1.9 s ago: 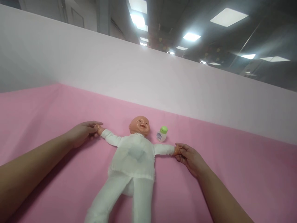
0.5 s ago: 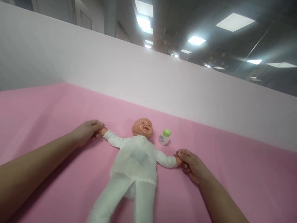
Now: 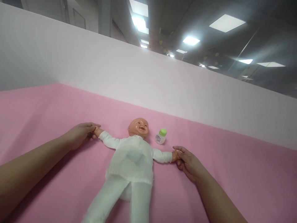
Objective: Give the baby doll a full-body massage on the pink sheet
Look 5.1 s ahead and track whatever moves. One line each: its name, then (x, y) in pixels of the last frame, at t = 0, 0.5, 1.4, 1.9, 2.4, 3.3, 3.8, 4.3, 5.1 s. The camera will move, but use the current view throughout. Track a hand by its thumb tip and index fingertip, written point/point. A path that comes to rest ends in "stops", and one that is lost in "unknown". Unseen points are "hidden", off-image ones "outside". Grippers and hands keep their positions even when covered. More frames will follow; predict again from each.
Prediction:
left hand: (98, 128)/(100, 127) (101, 127)/(99, 130) (102, 129)/(99, 130) (100, 129)/(102, 128) (101, 131)/(100, 130) (101, 130)/(101, 127) (110, 140)/(106, 141) unknown
right hand: (177, 150)/(174, 149) (174, 153)/(176, 158) (173, 155)/(174, 157) (175, 149)/(172, 152) (174, 155)/(174, 154) (175, 151)/(173, 149) (172, 152)/(170, 147) (165, 154)/(167, 147) (174, 144)/(176, 142)

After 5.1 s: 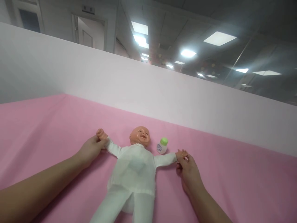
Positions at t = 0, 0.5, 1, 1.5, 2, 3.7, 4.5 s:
left hand: (112, 139)/(109, 143) (113, 141)/(111, 142) (123, 171)/(133, 161) (110, 138)/(109, 141) unknown
right hand: (176, 154)/(178, 152) (173, 155)/(182, 150) (151, 183)/(142, 175) (177, 154)/(178, 151) (171, 158)/(178, 148) (159, 178)/(152, 169) (174, 157)/(177, 155)

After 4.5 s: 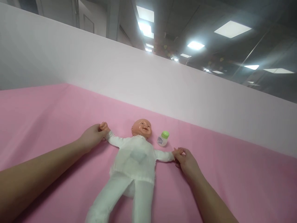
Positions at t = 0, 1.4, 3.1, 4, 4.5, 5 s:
left hand: (110, 132)/(107, 132) (116, 134)/(114, 126) (111, 131)/(109, 130) (125, 156)/(134, 152) (121, 143)/(123, 134) (110, 131)/(107, 127)
right hand: (174, 150)/(177, 148) (172, 146)/(177, 141) (175, 146)/(179, 144) (153, 170)/(143, 165) (165, 154)/(170, 143) (174, 150)/(177, 149)

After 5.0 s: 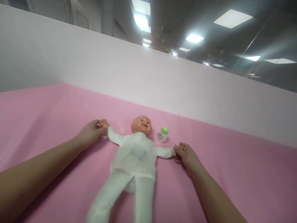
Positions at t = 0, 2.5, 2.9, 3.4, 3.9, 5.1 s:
baby doll in white outfit: (136, 157) (141, 155) (142, 156) (143, 157) (142, 155) (141, 155)
left hand: (110, 129)/(106, 126) (128, 182)/(140, 166) (131, 161)/(141, 146) unknown
right hand: (174, 145)/(178, 144) (175, 141)/(183, 135) (155, 154)/(151, 144) (175, 141)/(179, 139) (169, 144)/(173, 136) (176, 140)/(184, 138)

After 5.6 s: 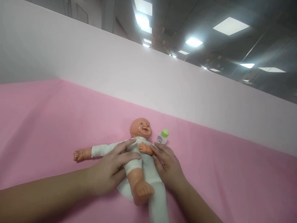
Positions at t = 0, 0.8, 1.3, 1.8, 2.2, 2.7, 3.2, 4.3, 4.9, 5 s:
right hand: (156, 158)/(151, 148) (177, 146)/(181, 144) (170, 147)/(174, 140) (156, 158)/(150, 147) (158, 153)/(160, 141) (175, 150)/(180, 147) (157, 154)/(157, 141) (174, 148)/(181, 143) (155, 156)/(151, 146) (156, 156)/(153, 146)

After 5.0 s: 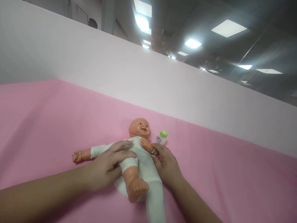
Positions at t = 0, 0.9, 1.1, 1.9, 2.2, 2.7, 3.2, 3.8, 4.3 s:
baby doll in white outfit: (139, 161) (138, 162) (139, 163) (139, 163) (138, 162) (134, 161) stops
left hand: (123, 165)/(136, 157) (123, 197)/(143, 191) (120, 165)/(134, 160) outside outside (124, 158)/(115, 162) (122, 156)/(118, 149) (122, 157)/(115, 141) (123, 157)/(121, 130)
right hand: (155, 156)/(151, 146) (174, 145)/(182, 140) (163, 150)/(165, 140) (172, 145)/(173, 140) (175, 149)/(181, 143) (154, 180)/(143, 161) (138, 201)/(128, 174) outside (151, 167)/(143, 156)

